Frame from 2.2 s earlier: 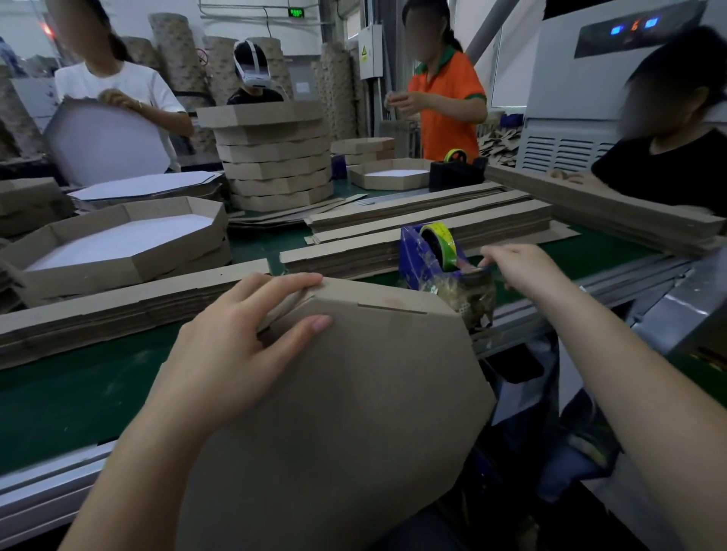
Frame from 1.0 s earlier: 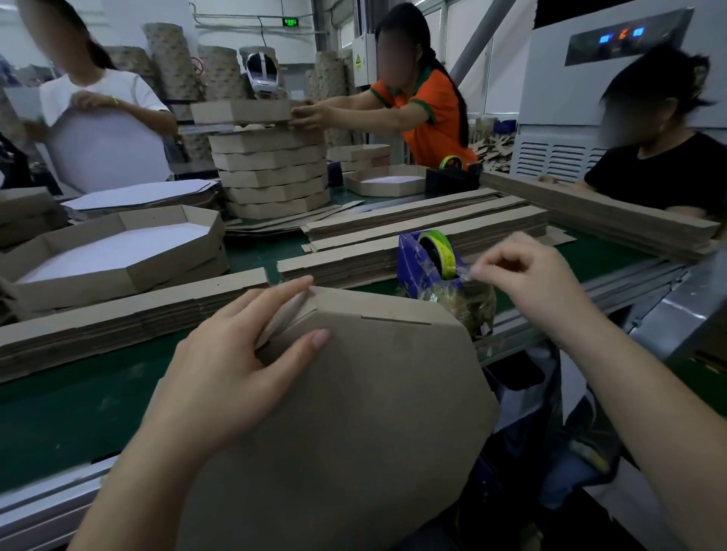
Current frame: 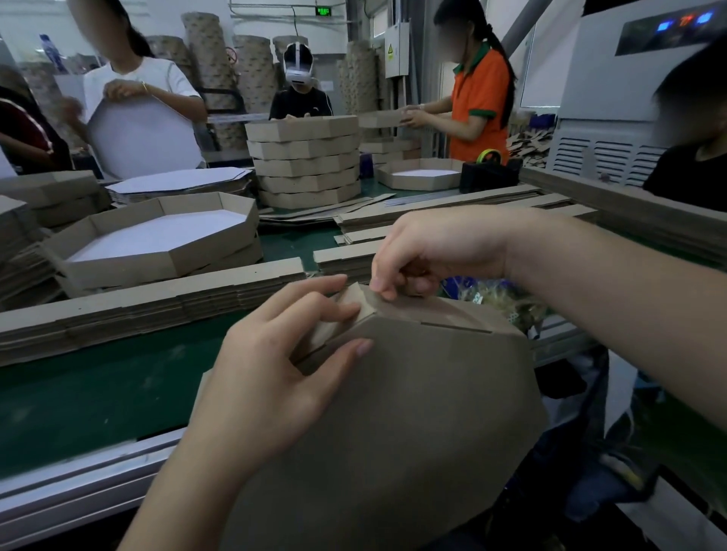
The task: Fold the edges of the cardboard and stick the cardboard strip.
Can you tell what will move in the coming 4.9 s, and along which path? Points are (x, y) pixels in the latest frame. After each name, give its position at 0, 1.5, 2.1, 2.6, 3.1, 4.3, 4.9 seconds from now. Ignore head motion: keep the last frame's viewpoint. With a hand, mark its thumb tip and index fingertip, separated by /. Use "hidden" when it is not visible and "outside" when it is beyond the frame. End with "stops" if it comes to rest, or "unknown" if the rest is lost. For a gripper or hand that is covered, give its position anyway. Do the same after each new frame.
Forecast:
octagonal cardboard tray: (377, 418) (381, 406) (382, 403) (377, 403) (367, 403) (372, 411) (370, 410)
left hand: (366, 343)/(353, 322) (366, 341)/(381, 298) (363, 340)/(381, 298) (363, 350)/(347, 282) (357, 346)/(320, 318) (368, 356)/(356, 316) (360, 348)/(338, 324)
right hand: (371, 293)/(395, 299) (523, 262)/(525, 278) (543, 274)/(557, 278) (557, 298)/(570, 310) (347, 258)/(359, 272) (354, 302)/(402, 312) (343, 291)/(351, 321)

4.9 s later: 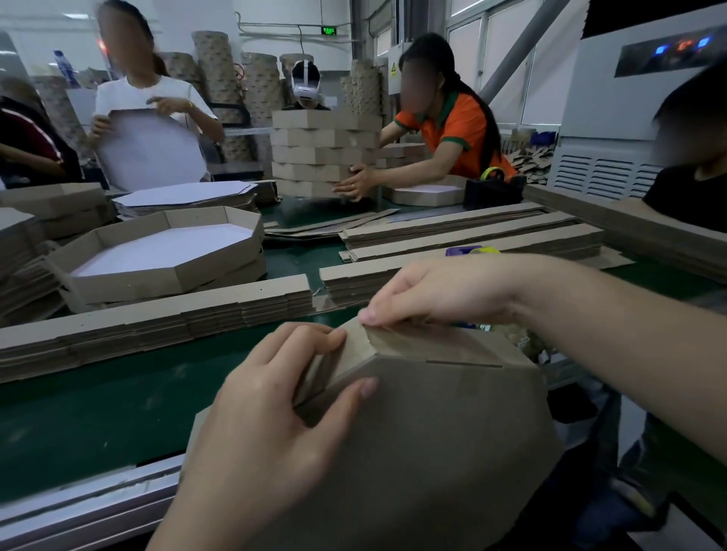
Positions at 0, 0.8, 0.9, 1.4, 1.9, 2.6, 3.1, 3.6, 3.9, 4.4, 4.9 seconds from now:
octagonal cardboard tray: (384, 443) (373, 446) (369, 444) (413, 434) (385, 446) (378, 433) (374, 415) (383, 413) stops
left hand: (376, 380)/(351, 352) (478, 353)/(441, 328) (458, 360)/(432, 352) (339, 398)/(342, 355) (377, 388)/(389, 338) (407, 360)/(419, 337) (401, 353)/(418, 331) (409, 353)/(426, 333) (415, 351)/(429, 331) (425, 355)/(436, 333) (410, 369)/(427, 333)
right hand: (355, 316)/(362, 346) (382, 227)/(354, 270) (412, 248)/(384, 291) (472, 310)/(468, 331) (410, 343)/(412, 341) (422, 320)/(420, 340) (539, 278)/(535, 303) (524, 285)/(531, 293) (565, 307)/(565, 325) (581, 292)/(547, 318) (453, 349)/(423, 362)

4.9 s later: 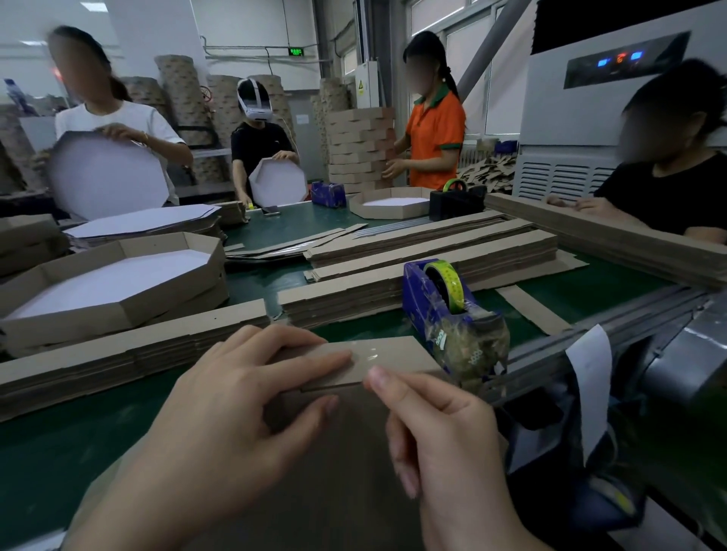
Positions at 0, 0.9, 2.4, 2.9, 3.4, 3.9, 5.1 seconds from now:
octagonal cardboard tray: (309, 460) (304, 471) (363, 481) (324, 499) (316, 483) (310, 483) (320, 468)
left hand: (336, 404)/(360, 361) (346, 381)/(371, 368) (307, 465)/(293, 386) (347, 409)/(370, 362) (330, 401)/(356, 361) (329, 394)/(352, 356) (334, 388)/(358, 353)
right hand: (374, 380)/(354, 393) (357, 419)/(338, 417) (451, 324)/(441, 325) (366, 341)/(360, 340) (363, 337)/(355, 339) (469, 256)/(461, 266) (506, 334)/(514, 347)

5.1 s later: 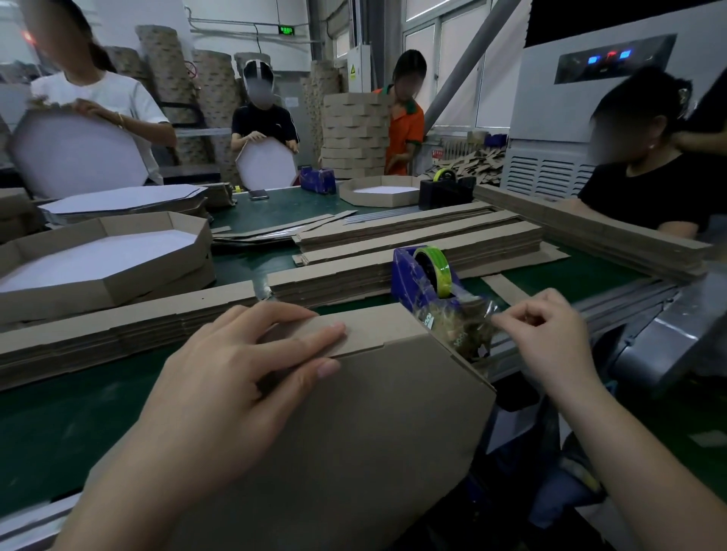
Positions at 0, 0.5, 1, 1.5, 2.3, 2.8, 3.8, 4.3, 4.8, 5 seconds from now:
octagonal cardboard tray: (312, 434) (308, 440) (303, 438) (305, 444) (298, 444) (294, 449) (328, 432) (294, 443) (288, 443) (286, 445)
left hand: (328, 359)/(350, 327) (320, 362)/(339, 338) (317, 363)/(336, 339) (322, 367)/(361, 334) (383, 339)/(346, 353) (377, 362)/(352, 353) (295, 391)/(298, 319) (375, 355)/(391, 334) (361, 373)/(383, 340) (355, 367)/(381, 341)
right hand: (491, 317)/(498, 329) (367, 348)/(350, 355) (351, 341)/(344, 372) (356, 346)/(349, 389) (373, 351)/(353, 391) (432, 313)/(417, 313) (422, 312)/(413, 305) (398, 310)/(381, 319) (422, 288)/(401, 291) (476, 268)/(469, 283)

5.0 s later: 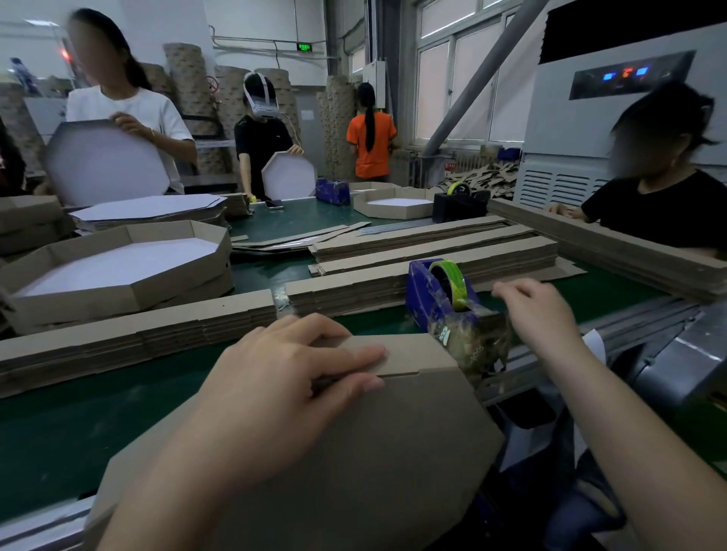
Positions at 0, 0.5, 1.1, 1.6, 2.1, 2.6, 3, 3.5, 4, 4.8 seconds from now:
octagonal cardboard tray: (312, 452) (312, 449) (311, 449) (317, 450) (314, 451) (319, 456) (305, 452) (296, 451) (296, 446) (294, 441)
left hand: (381, 378)/(404, 354) (377, 373)/(398, 350) (376, 372)/(395, 349) (359, 385)/(385, 343) (361, 388)/(373, 352) (386, 363)/(415, 349) (398, 345)/(364, 345) (372, 365)/(361, 337) (370, 385)/(363, 336) (357, 394)/(367, 343)
right hand: (494, 283)/(486, 297) (481, 293)/(489, 295) (514, 326)/(522, 352) (393, 362)/(382, 372) (381, 361)/(368, 388) (395, 378)/(370, 403) (377, 374)/(355, 396) (466, 330)/(442, 366) (473, 298)/(476, 312) (511, 344)/(525, 366)

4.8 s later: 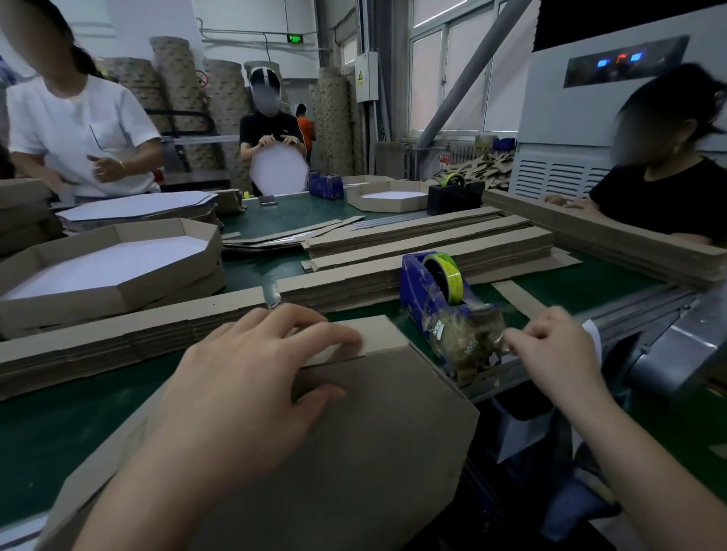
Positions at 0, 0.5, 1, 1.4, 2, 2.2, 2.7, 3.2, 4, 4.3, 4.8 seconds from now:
octagonal cardboard tray: (282, 445) (276, 451) (264, 450) (262, 448) (265, 447) (264, 450) (260, 450) (261, 445) (278, 433) (282, 433) (285, 429)
left hand: (346, 395)/(356, 342) (351, 411)/(362, 348) (362, 392)/(332, 349) (357, 392)/(326, 356) (362, 407)/(327, 351) (359, 396)/(367, 354) (348, 395)/(359, 378) (348, 392)/(341, 380) (364, 385)/(356, 373) (371, 386)/(360, 378) (374, 399)/(351, 378)
right hand: (506, 337)/(520, 359) (408, 314)/(411, 331) (386, 330)/(405, 343) (384, 335)/(396, 344) (377, 349)/(391, 361) (379, 352)/(394, 362) (376, 354)/(417, 369) (476, 270)/(480, 290) (496, 320)/(519, 331) (513, 329)/(531, 343) (384, 314)/(399, 331)

